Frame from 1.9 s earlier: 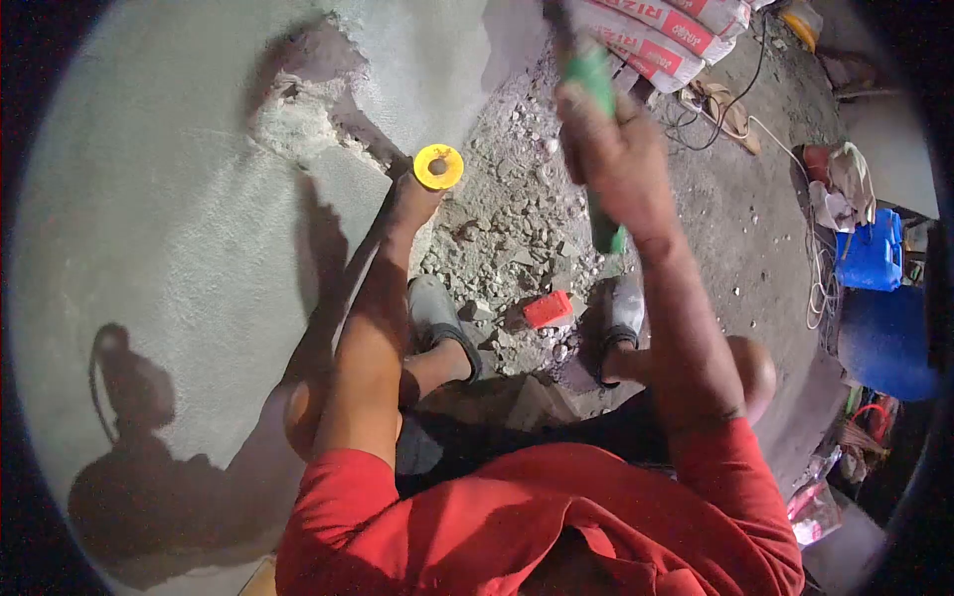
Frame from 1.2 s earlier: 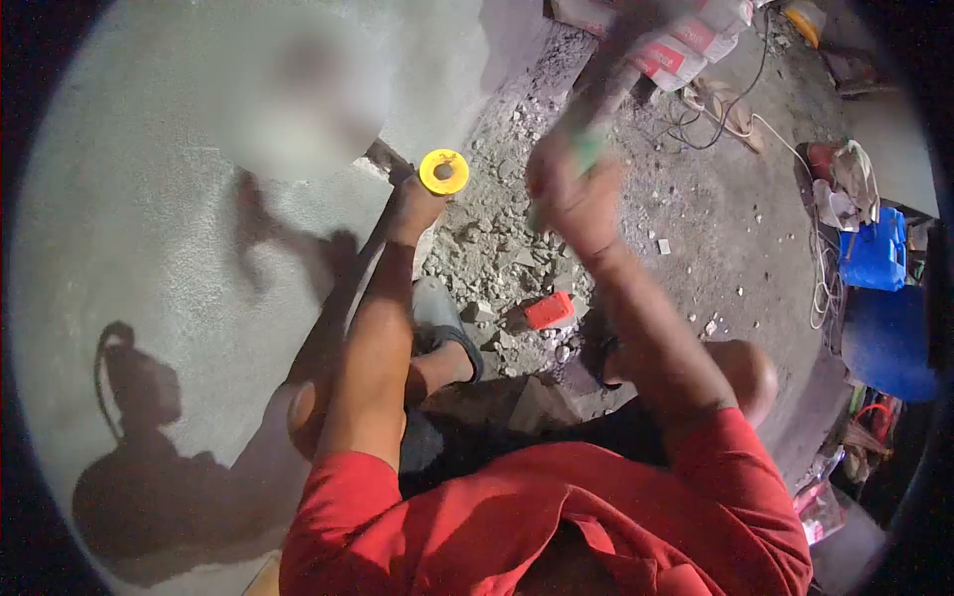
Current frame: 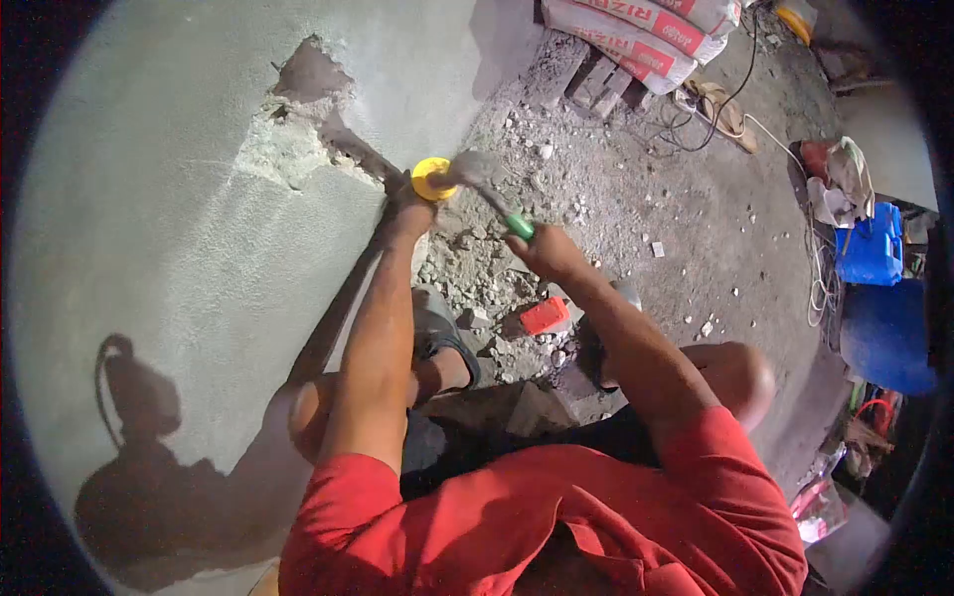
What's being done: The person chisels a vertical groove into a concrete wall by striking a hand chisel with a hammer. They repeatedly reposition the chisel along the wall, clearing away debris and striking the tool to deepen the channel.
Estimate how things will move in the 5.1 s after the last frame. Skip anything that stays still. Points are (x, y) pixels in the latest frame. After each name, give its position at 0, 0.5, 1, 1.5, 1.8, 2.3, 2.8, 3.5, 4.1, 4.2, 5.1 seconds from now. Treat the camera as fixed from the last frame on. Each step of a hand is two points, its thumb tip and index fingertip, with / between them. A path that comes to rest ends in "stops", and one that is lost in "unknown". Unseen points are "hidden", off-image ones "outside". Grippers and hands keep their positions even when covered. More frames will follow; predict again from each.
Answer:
claw hammer with green handle: (510, 221) (600, 186) (563, 183) (546, 74) (496, 212) (504, 209) (511, 192) (522, 201) (564, 175) (563, 167) (680, 57)
chisel with yellow hand guard: (428, 182) (480, 201) (415, 184) (418, 182) (423, 177) (426, 179) (420, 175) (434, 180) (440, 177) (439, 178) (431, 165)
left hand: (438, 187)/(430, 171) (490, 193)/(489, 184) (432, 189)/(427, 174) (432, 191)/(426, 171) (429, 170)/(419, 163) (433, 178)/(426, 161) (433, 179)/(423, 162) (446, 179)/(441, 163) (457, 185)/(450, 172) (451, 189)/(442, 176) (446, 176)/(434, 158)
right hand: (509, 231)/(528, 234) (587, 192)/(594, 224) (550, 207)/(561, 215) (523, 107)/(534, 122) (488, 223)/(514, 219) (492, 225)/(518, 220) (497, 199)/(509, 195) (518, 209)/(539, 211) (558, 187)/(567, 215) (557, 182)/(564, 210) (666, 21)/(636, 62)

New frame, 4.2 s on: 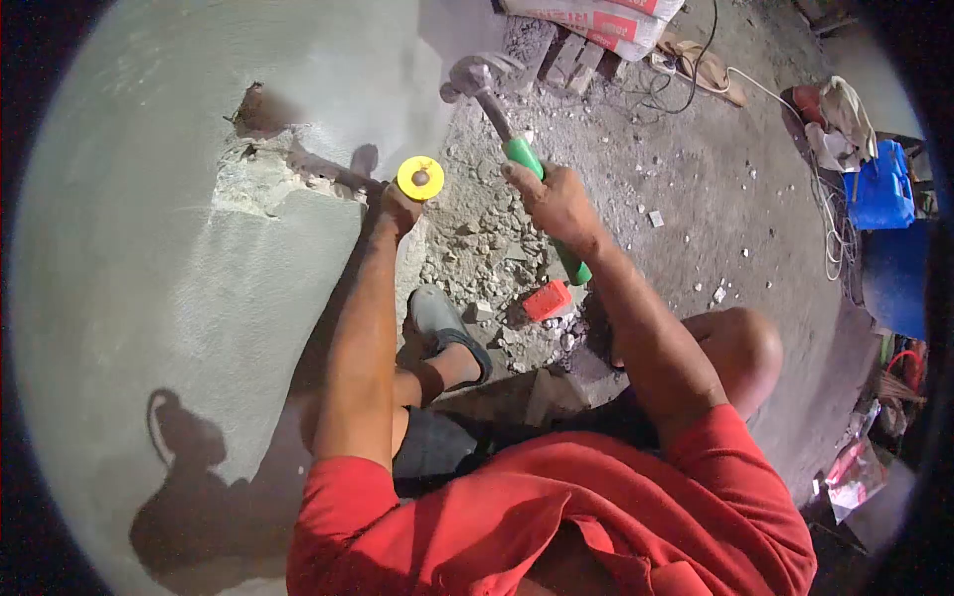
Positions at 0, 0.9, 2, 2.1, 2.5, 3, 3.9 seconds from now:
claw hammer with green handle: (517, 150) (570, 10) outside (533, 61) (573, 161) (545, 170) (504, 265)
chisel with yellow hand guard: (416, 182) (408, 170) (415, 174) (413, 174) (519, 250) (452, 215) (416, 242)
left hand: (428, 190)/(419, 179) (423, 178)/(410, 163) (424, 185)/(410, 172) (423, 182)/(411, 169) (510, 251)/(516, 241) (449, 214)/(449, 197) (425, 241)/(423, 217)
right hand: (512, 166)/(528, 192) outside/(532, 29) outside/(518, 32) (495, 65)/(499, 90) (557, 171)/(572, 201) (537, 180)/(549, 207) (501, 281)/(513, 264)

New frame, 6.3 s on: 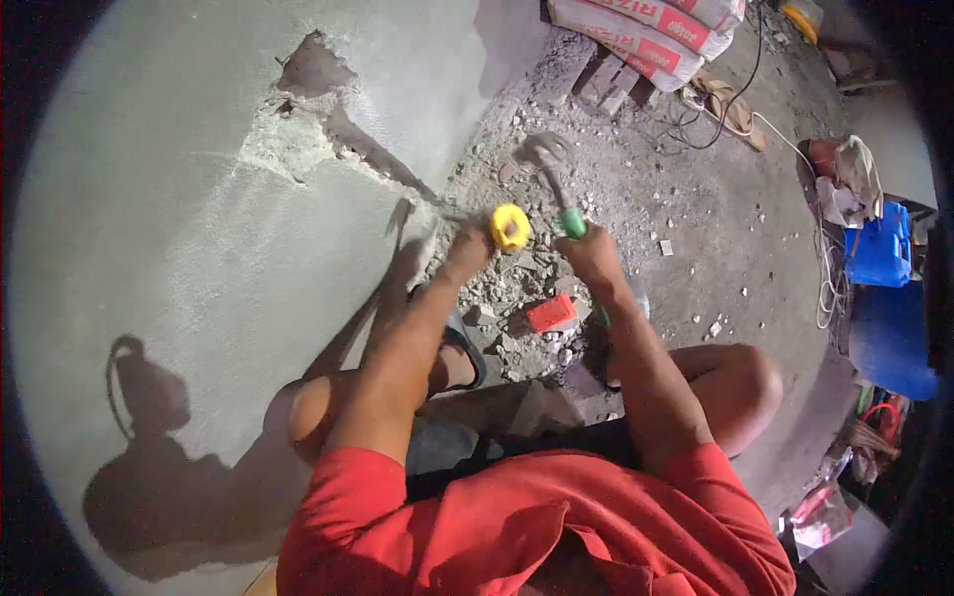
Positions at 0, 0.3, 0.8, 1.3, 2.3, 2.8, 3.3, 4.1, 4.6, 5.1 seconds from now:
claw hammer with green handle: (571, 219) (599, 215) (611, 170) (610, 181) (730, 195) (773, 159) (660, 254) (606, 293) (567, 274) (531, 252)
chisel with yellow hand guard: (502, 228) (510, 210) (442, 155) (445, 172) (448, 173) (449, 175) (496, 240) (477, 206) (464, 206) (440, 189)
left hand: (494, 229)/(495, 216) (516, 220)/(511, 206) (454, 175)/(449, 153) (451, 186)/(446, 159) (460, 188)/(454, 162) (460, 189)/(453, 164) (481, 231)/(488, 221) (472, 213)/(468, 193) (465, 209)/(465, 185) (428, 201)/(424, 196)
right hand: (558, 240)/(573, 241) (584, 231)/(595, 235) (598, 184)/(594, 198) (589, 198)/(583, 194) (667, 183)/(666, 186) (710, 155)/(701, 175) (617, 251)/(621, 264) (571, 278)/(578, 276) (546, 278)/(554, 271) (535, 266)/(542, 257)

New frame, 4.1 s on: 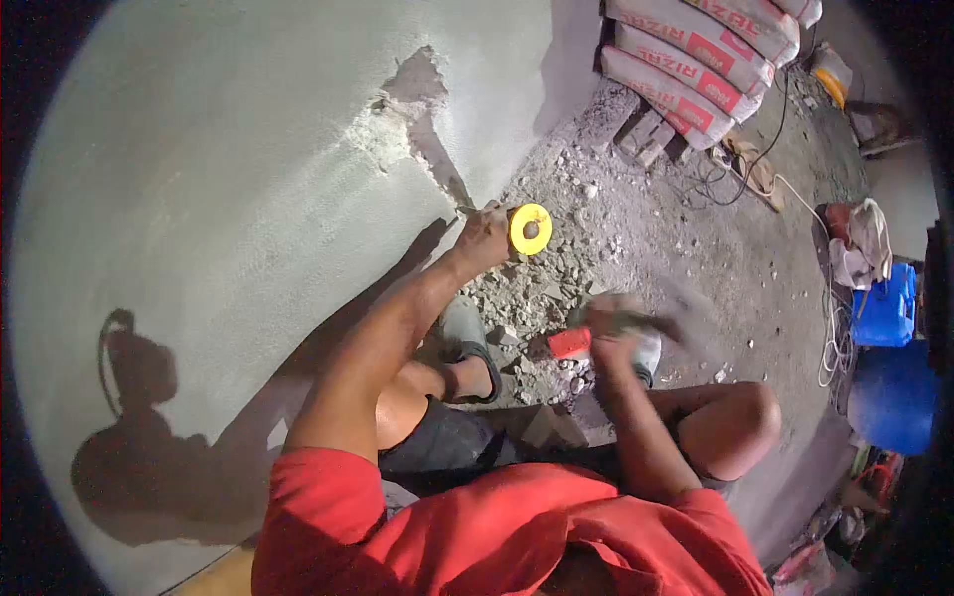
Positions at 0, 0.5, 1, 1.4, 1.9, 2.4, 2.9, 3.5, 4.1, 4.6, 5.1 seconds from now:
claw hammer with green handle: (626, 319) (594, 297) (565, 274) (657, 242) (634, 248) (711, 224) (760, 206) (644, 204) (738, 184) (714, 182) (685, 279)
chisel with yellow hand guard: (523, 228) (513, 225) (490, 209) (534, 151) (525, 147) (527, 165) (529, 165) (509, 146) (524, 136) (462, 143) (511, 264)
left hand: (517, 234)/(516, 215) (514, 227)/(517, 207) (479, 218)/(475, 214) (537, 153)/(540, 128) (543, 165)/(544, 153) (539, 181)/(534, 158) (537, 180)/(530, 158) (523, 166)/(515, 145) (539, 159)/(534, 141) (484, 158)/(475, 140) (517, 267)/(523, 239)
right hand: (597, 302)/(603, 302) (576, 298)/(583, 294) (568, 286)/(574, 281) (639, 250)/(636, 261) (621, 261)/(623, 275) (682, 219)/(677, 225) (711, 217)/(703, 220) (634, 213)/(634, 202) (710, 194)/(711, 214) (693, 209)/(693, 217) (649, 293)/(661, 290)

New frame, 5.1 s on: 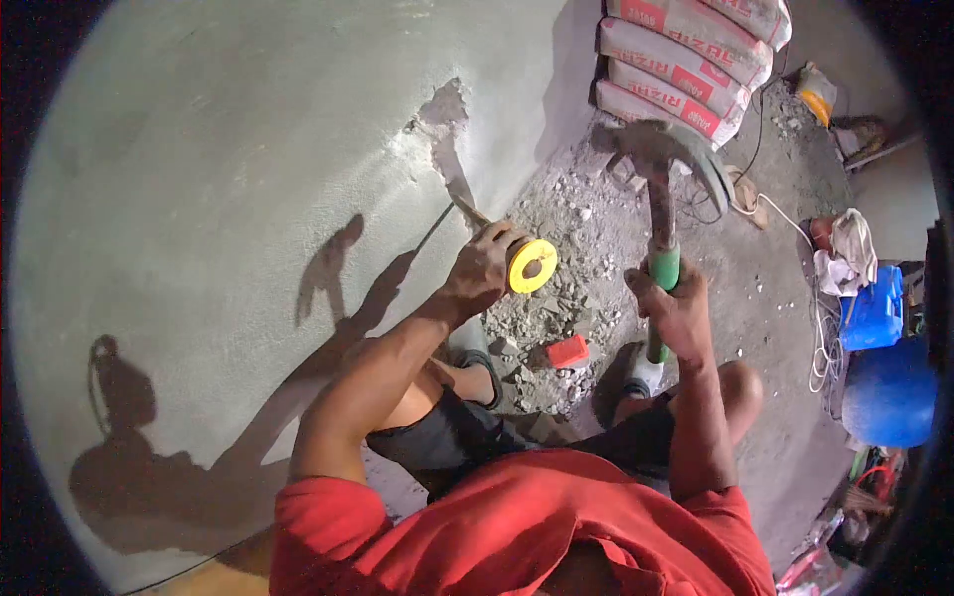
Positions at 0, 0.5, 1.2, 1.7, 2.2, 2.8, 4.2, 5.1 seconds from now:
claw hammer with green handle: (663, 259) (721, 287) (702, 303) (693, 257) (712, 242) (759, 207) (677, 126) (699, 206)
chisel with yellow hand guard: (520, 259) (517, 229) (509, 197) (507, 177) (469, 107) (520, 120) (458, 106) (504, 96)
left hand: (525, 262)/(530, 238) (526, 242)/(528, 207) (504, 195)/(509, 176) (498, 186)/(506, 168) (492, 131)/(477, 108) (535, 144)/(523, 122) (489, 127)/(483, 113) (521, 106)/(515, 81)
right hand: (634, 271)/(645, 271) (672, 296)/(684, 297) (640, 272)/(644, 274) (648, 256)/(655, 245) (692, 255)/(694, 261) (742, 219)/(728, 207) (671, 163)/(670, 147) (690, 227)/(691, 223)

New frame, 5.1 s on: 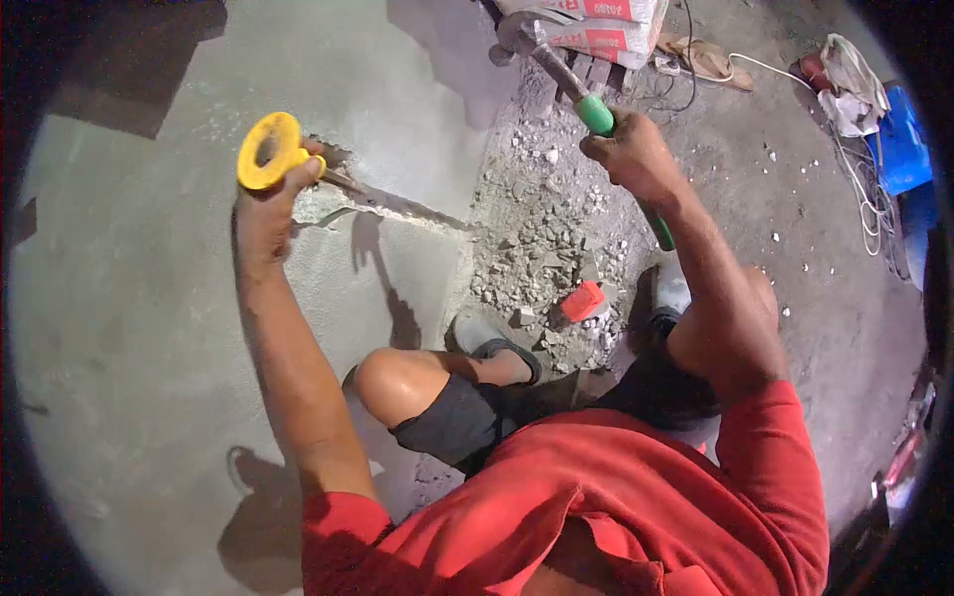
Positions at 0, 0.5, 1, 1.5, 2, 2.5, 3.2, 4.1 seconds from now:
claw hammer with green handle: (592, 112) (436, 32) (376, 118) (436, 90) (520, 84) (552, 88) (508, 169) (492, 175)
chisel with yellow hand guard: (298, 161) (309, 189) (312, 181) (420, 203) (322, 177) (390, 129) (417, 161) (396, 165)
left hand: (314, 159)/(303, 139) (340, 188)/(331, 180) (341, 180)/(335, 169) (418, 213)/(416, 195) (353, 182)/(344, 156) (413, 137)/(407, 126) (431, 171)/(421, 158) (418, 174)/(408, 160)
right hand: (587, 142)/(596, 134) (433, 80)/(450, 59) (400, 146)/(406, 126) (459, 130)/(458, 109) (501, 110)/(524, 114) (529, 107)/(547, 115) (505, 179)/(521, 180) (503, 185)/(508, 174)

